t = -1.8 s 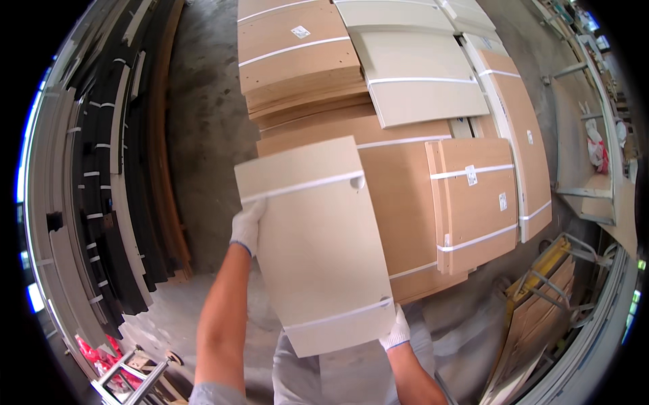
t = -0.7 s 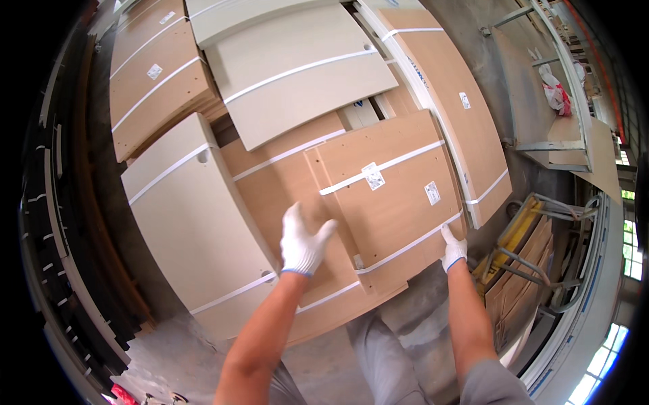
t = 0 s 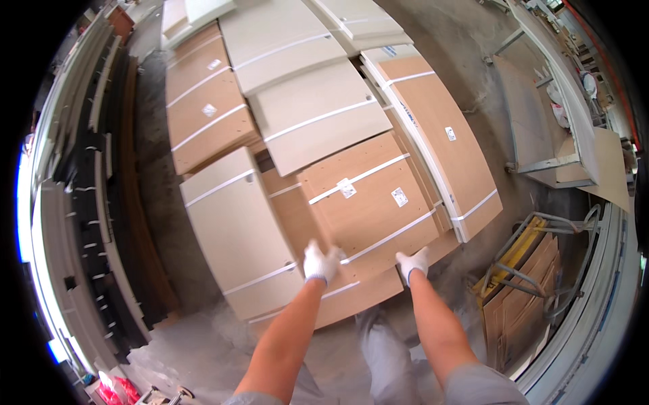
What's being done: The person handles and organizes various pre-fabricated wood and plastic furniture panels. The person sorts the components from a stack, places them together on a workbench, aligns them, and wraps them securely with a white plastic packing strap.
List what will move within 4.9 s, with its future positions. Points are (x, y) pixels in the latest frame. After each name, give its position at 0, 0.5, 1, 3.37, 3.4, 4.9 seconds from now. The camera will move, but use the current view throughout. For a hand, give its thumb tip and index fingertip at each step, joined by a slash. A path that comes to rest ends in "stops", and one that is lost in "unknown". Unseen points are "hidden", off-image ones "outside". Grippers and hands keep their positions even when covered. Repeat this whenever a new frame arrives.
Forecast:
left hand: (336, 247)/(316, 242) (208, 386)/(207, 387) (164, 341)/(169, 337) (131, 14)/(134, 18) (133, 13)/(135, 16) outside
right hand: (398, 256)/(426, 247) (338, 358)/(352, 355) (265, 347)/(283, 343) outside outside (194, 50)/(198, 58)

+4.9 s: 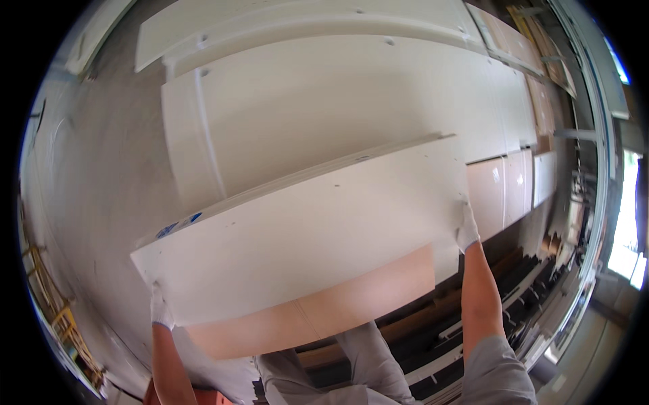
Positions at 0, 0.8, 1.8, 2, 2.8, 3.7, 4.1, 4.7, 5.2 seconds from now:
stack of long white and tan panels: (309, 248) (276, 345) (142, 380) (144, 392) outside outside outside stops
left hand: (152, 283)/(169, 276) (160, 354)/(169, 353) outside outside outside (148, 381)/(145, 369) (159, 402)/(153, 388) (165, 404)/(164, 394) outside/(172, 402)
right hand: (465, 204)/(455, 202) (481, 255)/(472, 244) (55, 285)/(61, 263) (58, 315)/(60, 297) outside outside outside (141, 404)/(140, 397) (137, 402)/(138, 397)

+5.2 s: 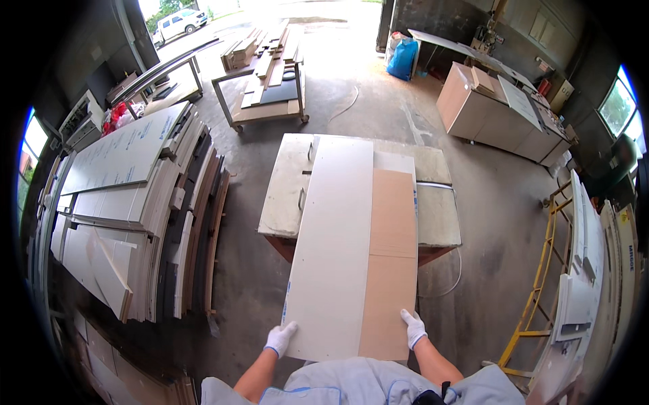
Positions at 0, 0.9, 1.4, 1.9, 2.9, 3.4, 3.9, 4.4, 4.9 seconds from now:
stack of long white and tan panels: (355, 243) (347, 233) (342, 233) (351, 230) (343, 227) (340, 215) (345, 218) (356, 238) (358, 247)
white plastic packing strap: (434, 185) (434, 185) (434, 185) (435, 184) (444, 150) (472, 61) (448, 122) (423, 174) (307, 174)
left hand: (295, 325)/(287, 329) (310, 340)/(325, 332) (325, 340)/(337, 331) (329, 335)/(338, 329) (324, 328)/(334, 324) (322, 310)/(331, 302) (331, 308)/(336, 305) (351, 345)/(351, 342) (359, 353)/(356, 353)
right hand: (403, 311)/(403, 308) (389, 301)/(390, 306) (451, 213)/(457, 218) (457, 187)/(454, 189) (457, 136)/(454, 136) (484, 20)/(485, 8) unknown

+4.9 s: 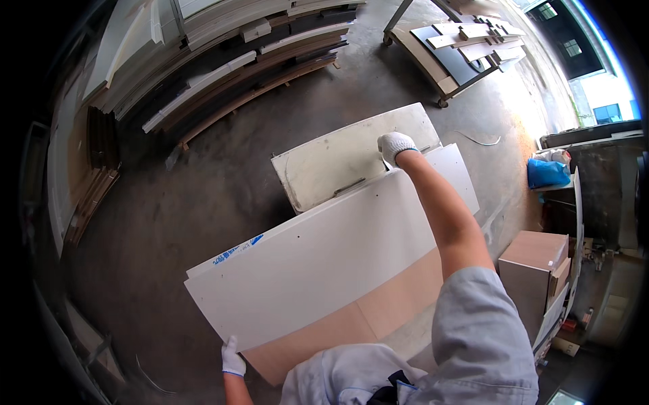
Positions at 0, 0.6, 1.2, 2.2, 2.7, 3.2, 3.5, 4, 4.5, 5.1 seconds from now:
stack of long white and tan panels: (340, 263) (336, 265) (331, 248) (348, 239) (359, 245) (382, 235) (387, 219) (375, 211) (401, 231) (401, 231)
white plastic packing strap: (389, 167) (414, 174) (439, 181) (427, 214) (432, 211) (454, 196) (457, 185) (438, 176) (459, 195) (459, 195)
white plastic packing strap: hidden hidden hidden hidden hidden (446, 308) (446, 308) (423, 305) (446, 242) (437, 215)
left hand: (232, 337)/(232, 329) (236, 337)/(235, 329) (234, 321)/(238, 315) (229, 253)/(224, 244) (230, 259)/(224, 255) (269, 234)/(258, 232) (287, 215)/(276, 218) (264, 205)/(258, 188) (439, 240)/(458, 244) (379, 102)/(384, 96)
right hand: (385, 149)/(383, 150) (390, 163)/(389, 163) (454, 194)/(446, 182) (286, 353)/(293, 348) (299, 356)/(297, 352) (335, 340)/(327, 336) (348, 325)/(340, 323) (439, 311)/(434, 325) (425, 236)/(430, 227) (477, 311)/(483, 308)

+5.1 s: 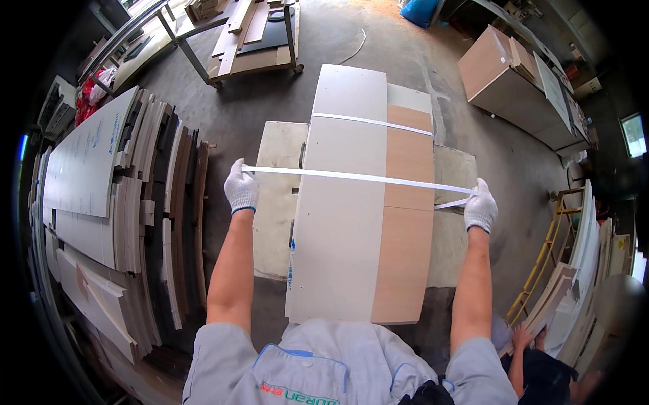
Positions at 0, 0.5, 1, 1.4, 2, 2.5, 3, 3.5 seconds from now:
stack of long white and tan panels: (365, 197) (365, 197) (366, 198) (367, 196) (365, 189) (361, 188) (362, 181) (365, 183)
white plastic packing strap: (373, 122) (373, 122) (373, 122) (374, 118) (368, 113) (366, 113) (369, 101) (373, 103)
white plastic packing strap: (360, 177) (389, 179) (373, 198) (369, 190) (363, 179) (360, 179) (362, 163) (366, 172)
left hand: (243, 168)/(241, 159) (293, 185)/(293, 180) (314, 264)/(288, 243) (316, 262)/(290, 242) (292, 290)/(274, 291) (294, 289)/(308, 286) (287, 276)/(297, 280) (250, 271)/(244, 268)
right hand: (477, 188)/(479, 180) (487, 199)/(490, 191) (444, 212)/(459, 201) (404, 296)/(421, 293) (404, 295)/(402, 292) (402, 296)/(395, 293) (407, 287)/(405, 291) (484, 204)/(483, 210)

